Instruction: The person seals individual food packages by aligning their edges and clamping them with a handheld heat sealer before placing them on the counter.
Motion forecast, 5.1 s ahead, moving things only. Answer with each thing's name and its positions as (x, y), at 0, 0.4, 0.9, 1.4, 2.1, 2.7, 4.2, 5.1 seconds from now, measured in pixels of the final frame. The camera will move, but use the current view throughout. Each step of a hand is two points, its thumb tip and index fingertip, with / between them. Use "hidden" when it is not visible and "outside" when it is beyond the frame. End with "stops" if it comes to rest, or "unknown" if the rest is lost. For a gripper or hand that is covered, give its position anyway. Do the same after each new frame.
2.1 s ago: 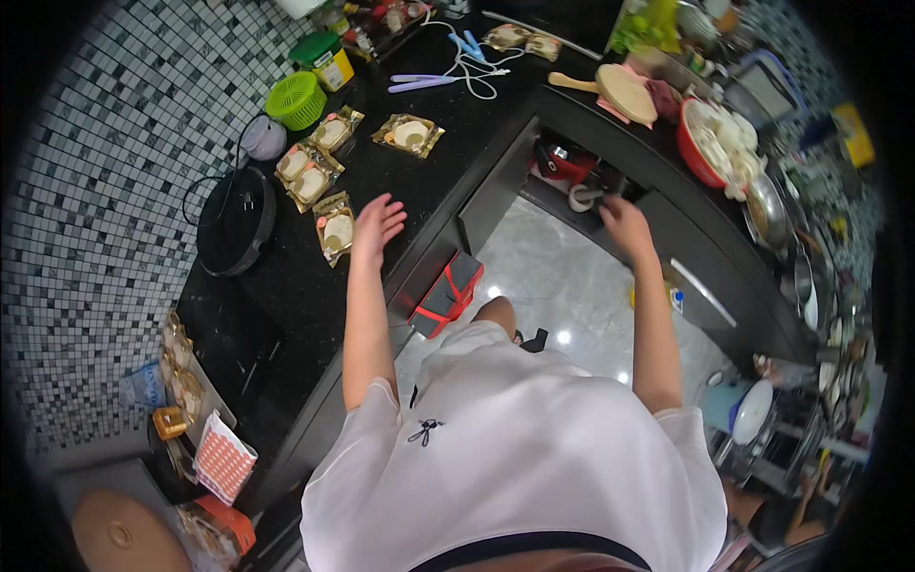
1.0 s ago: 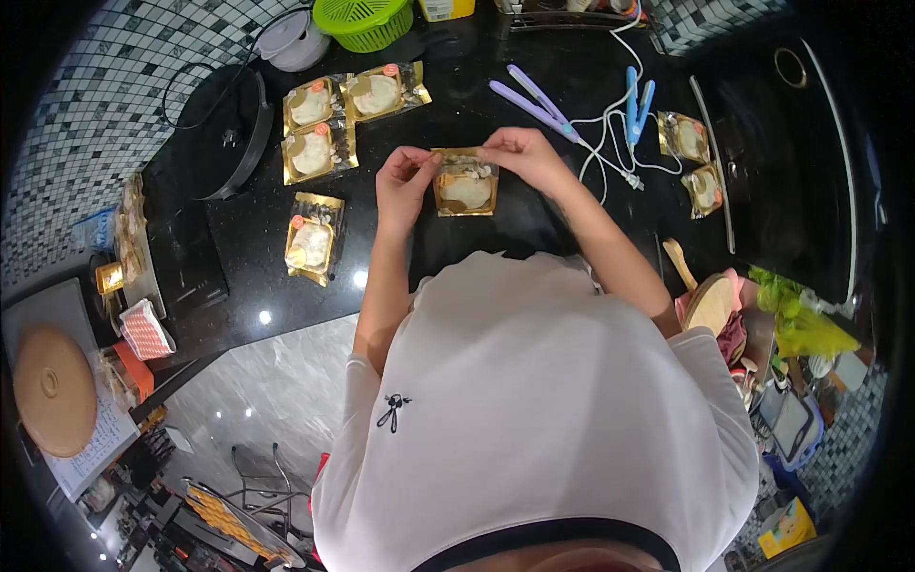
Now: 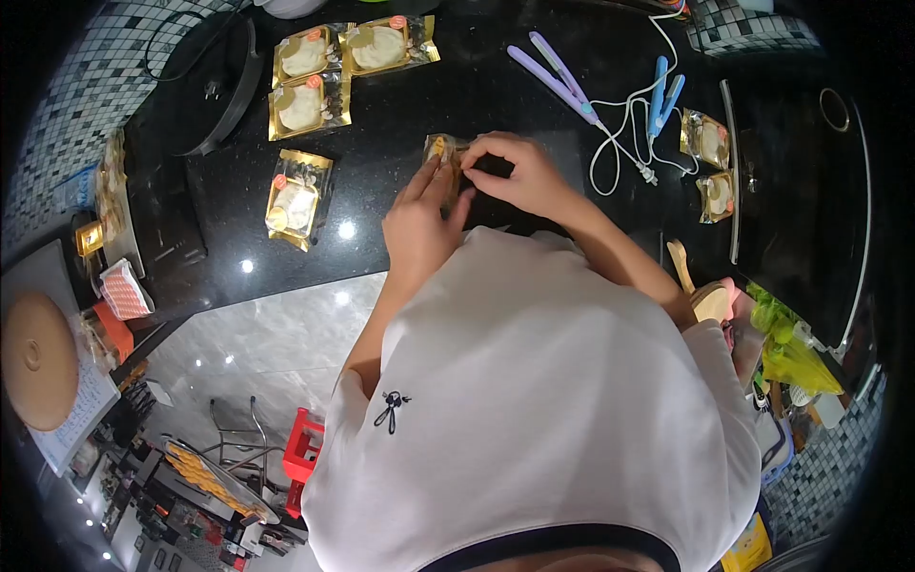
gold-wrapped mooncake package: (442, 160) (441, 167) (451, 169) (440, 155) (451, 148) (460, 143) (462, 134) (456, 135)
purple handheld heat sealer: (556, 79) (556, 79) (556, 79) (556, 79) (556, 79) (556, 79) (517, 136) (498, 133)
left hand: (460, 188)/(450, 170) (424, 187)/(429, 170) (429, 172)/(431, 164) (419, 145)/(417, 149) (423, 146)/(423, 143) (445, 141)/(444, 145) (446, 138)/(443, 141) (432, 137)/(434, 136)
right hand: (476, 173)/(472, 162) (471, 159)/(467, 145) (478, 153)/(474, 142) (470, 138)/(470, 131) (484, 137)/(478, 139) (486, 138)/(481, 137) (534, 152)/(528, 121) (516, 141)/(507, 113)

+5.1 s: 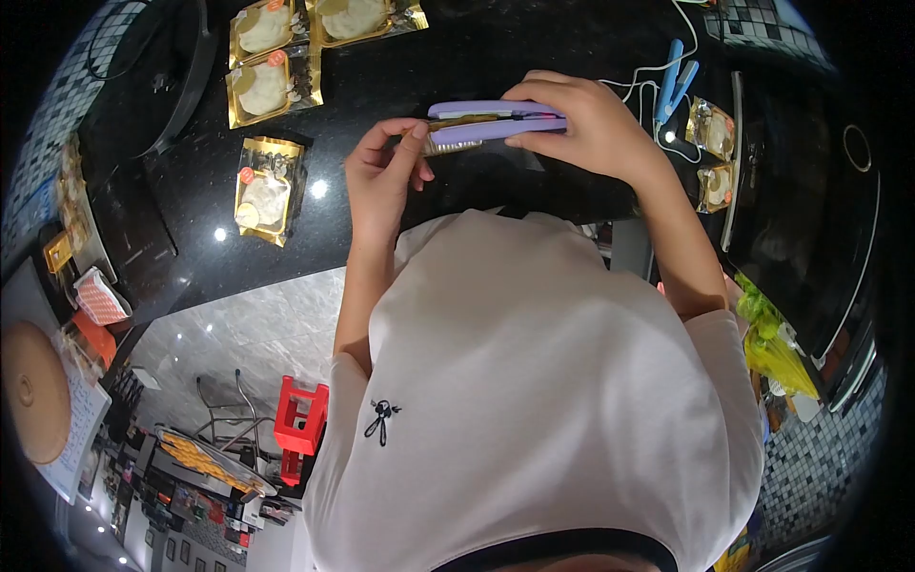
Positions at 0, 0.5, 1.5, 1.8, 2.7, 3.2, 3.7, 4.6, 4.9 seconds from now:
gold-wrapped mooncake package: (457, 139) (447, 136) (458, 120) (447, 121) (419, 97) (424, 125) (438, 137) (464, 132) (465, 138)
purple handheld heat sealer: (499, 122) (518, 121) (532, 83) (522, 111) (580, 71) (516, 89) (476, 100) (521, 98) (496, 99)
left hand: (423, 130)/(424, 127) (414, 125)/(415, 127) (417, 119)/(419, 112) (418, 117)/(421, 111) (457, 119)/(450, 114) (405, 73)/(404, 73) (410, 84)/(414, 85) (438, 92)/(445, 91) (443, 95)/(448, 94)
right hand: (523, 139)/(515, 104) (545, 144)/(534, 102) (553, 119)/(544, 84) (548, 134)/(539, 99) (581, 101)/(586, 86) (527, 117)/(526, 100) (489, 119)/(496, 100) (537, 122)/(536, 114) (507, 120)/(512, 112)

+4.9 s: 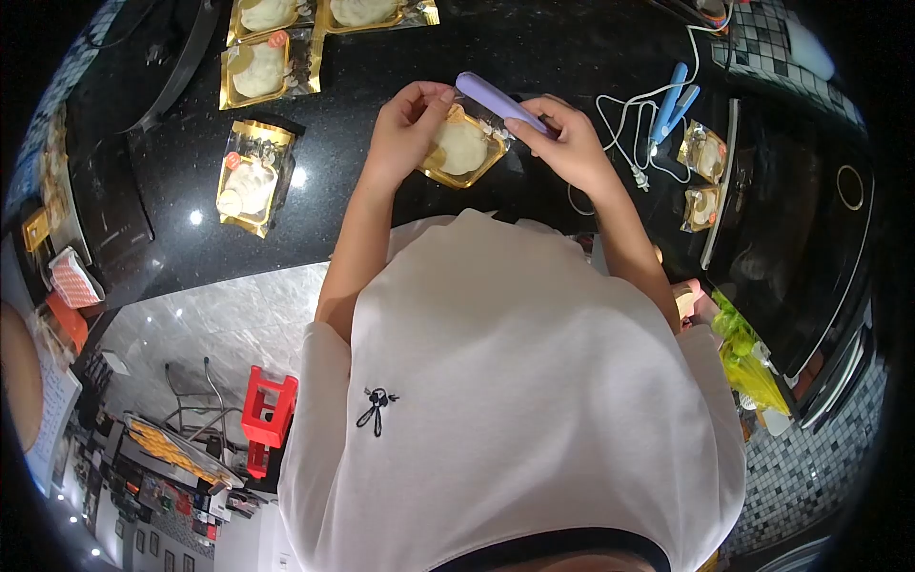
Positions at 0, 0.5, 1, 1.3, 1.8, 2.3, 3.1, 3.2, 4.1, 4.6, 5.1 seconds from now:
gold-wrapped mooncake package: (465, 142) (469, 135) (467, 141) (465, 140) (378, 149) (358, 152) (376, 71) stops
gold-wrapped mooncake package: (253, 179) (253, 179) (253, 179) (253, 179) (253, 179) (253, 179) (253, 179) (255, 152) (392, 197) (391, 205) (408, 199)
purple handheld heat sealer: (503, 106) (544, 103) (511, 113) (514, 110) (560, 89) (565, 86) (557, 95) (553, 95) (572, 90) stops
left hand: (449, 95)/(453, 94) (450, 99)/(450, 95) (449, 100)/(453, 96) (447, 103)/(455, 97) (354, 117)/(361, 121) (331, 121)/(336, 125) (356, 142)/(285, 91) (290, 181)/(202, 165) (333, 194)/(336, 198) (340, 230)/(340, 226) (372, 245)/(362, 239)
right hand: (510, 127)/(515, 119) (547, 111)/(540, 111) (520, 134)/(522, 127) (526, 128)/(526, 123) (558, 110)/(581, 97) (561, 109)/(581, 97) (555, 119)/(579, 99) (553, 118)/(579, 96) (386, 177)/(386, 173) (400, 184)/(402, 184) (427, 192)/(427, 189)

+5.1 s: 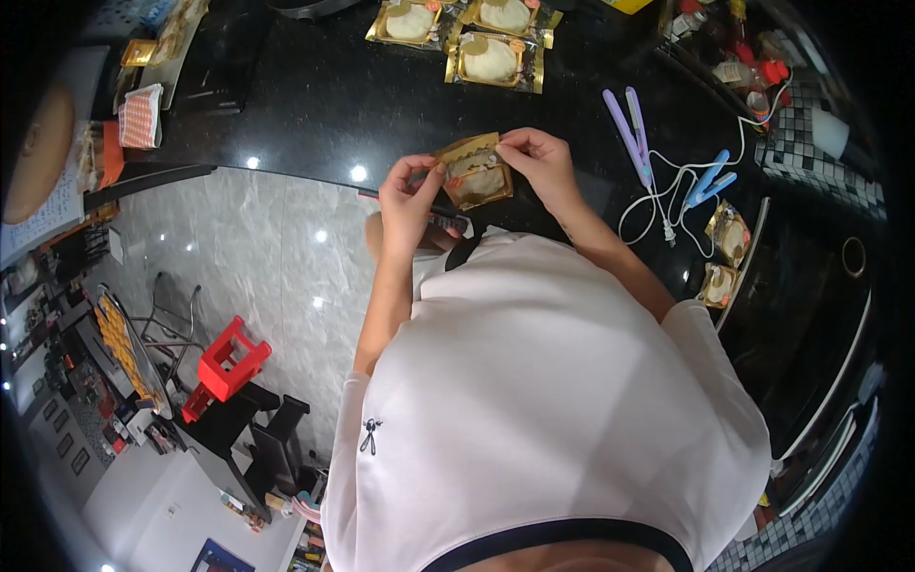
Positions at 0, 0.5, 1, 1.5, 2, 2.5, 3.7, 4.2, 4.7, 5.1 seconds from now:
gold-wrapped mooncake package: (473, 172) (487, 179) (479, 162) (483, 154) stops
purple handheld heat sealer: (632, 136) (632, 136) (632, 136) (632, 136) (632, 136) (632, 136) (628, 113) (524, 128) (538, 109) (532, 126)
left hand: (440, 168)/(434, 161) (451, 181)/(451, 171) (445, 156)/(449, 155) (447, 141)/(450, 144) stops
right hand: (500, 150)/(501, 148) (513, 162)/(516, 153) (505, 150)/(502, 146) (516, 137)/(509, 137) (515, 134)/(510, 135) (514, 131)/(509, 131) (622, 131)/(636, 122) (545, 146)/(540, 114) (563, 129)/(550, 107) (550, 141)/(544, 114)

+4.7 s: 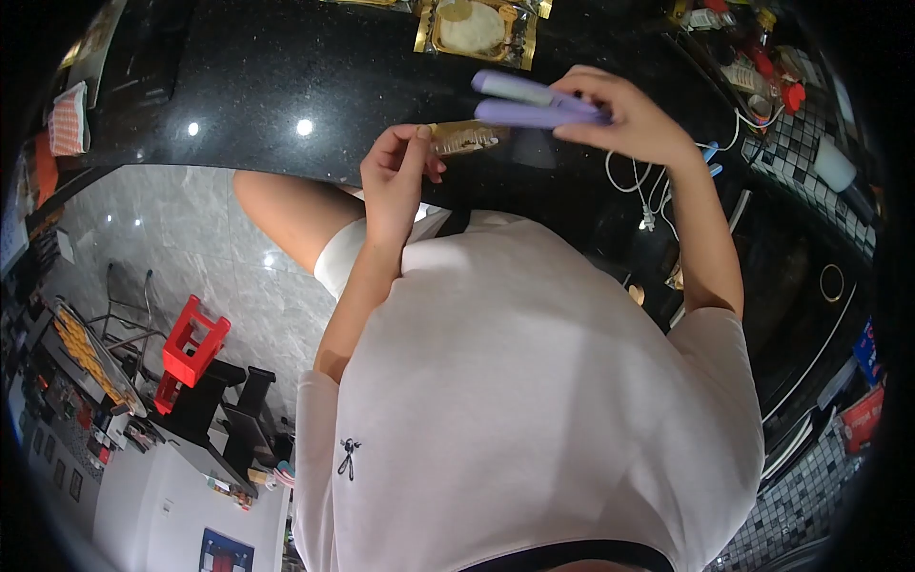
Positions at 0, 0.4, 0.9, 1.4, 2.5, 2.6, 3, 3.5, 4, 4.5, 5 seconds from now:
gold-wrapped mooncake package: (465, 139) (461, 135) (471, 134) (471, 129) (471, 134) (473, 135) (471, 128) (392, 148) (455, 155) (451, 150) (453, 142)
purple handheld heat sealer: (539, 103) (531, 125) (523, 115) (538, 100) (528, 110) (522, 111) (519, 86) (578, 111) (586, 121) (594, 133) (594, 133)
left hand: (425, 130)/(431, 135) (425, 129)/(433, 133) (430, 125)/(434, 120) (431, 117)/(438, 117) (435, 119)/(440, 120) (436, 119)/(441, 120) (428, 121)/(432, 120) (359, 139)/(360, 136) (487, 98)/(481, 86) (467, 188)/(456, 160) (436, 184)/(431, 173)
right hand: (567, 132)/(554, 102) (552, 148)/(547, 112) (540, 131)/(539, 111) (562, 127)/(549, 96) (553, 134)/(545, 103) (547, 130)/(540, 104) (545, 109)/(535, 88) (582, 134)/(592, 115) (582, 135)/(609, 115) (487, 148)/(489, 153) (470, 157)/(472, 149)

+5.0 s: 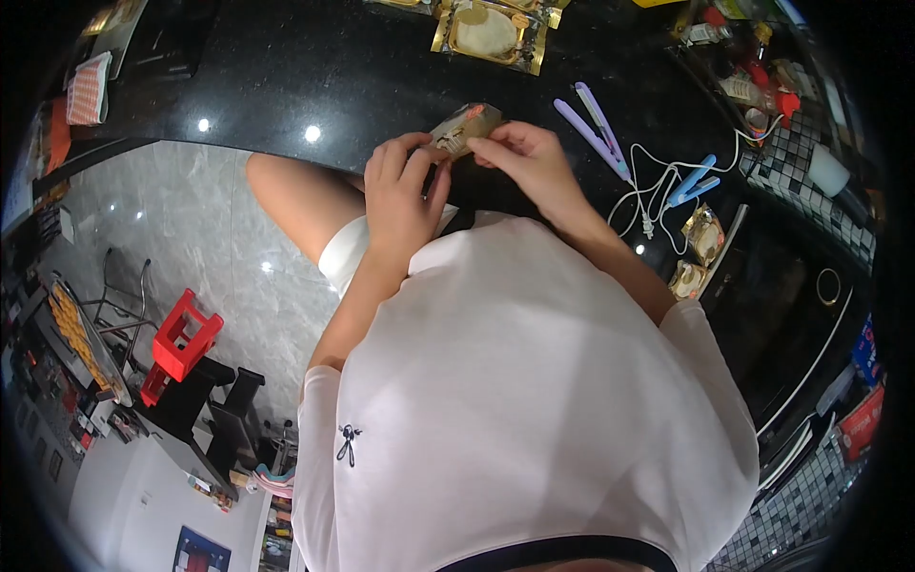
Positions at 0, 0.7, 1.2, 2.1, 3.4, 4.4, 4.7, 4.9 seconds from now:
gold-wrapped mooncake package: (463, 130) (445, 145) (437, 141) (432, 136) (431, 134) stops
purple handheld heat sealer: (596, 132) (596, 132) (596, 132) (596, 132) (508, 117) (491, 80) (476, 109) (480, 106)
left hand: (445, 168)/(441, 156) (407, 146)/(406, 141) (400, 142)/(400, 136) (389, 134)/(399, 134) (388, 129)/(398, 127) (387, 123)/(396, 123) stops
right hand: (479, 146)/(480, 139) (490, 126)/(491, 119) (469, 117)/(463, 108) (471, 127)/(467, 126) (517, 139)/(510, 100) (497, 103)/(486, 76) (483, 124)/(479, 98) (484, 123)/(482, 99)

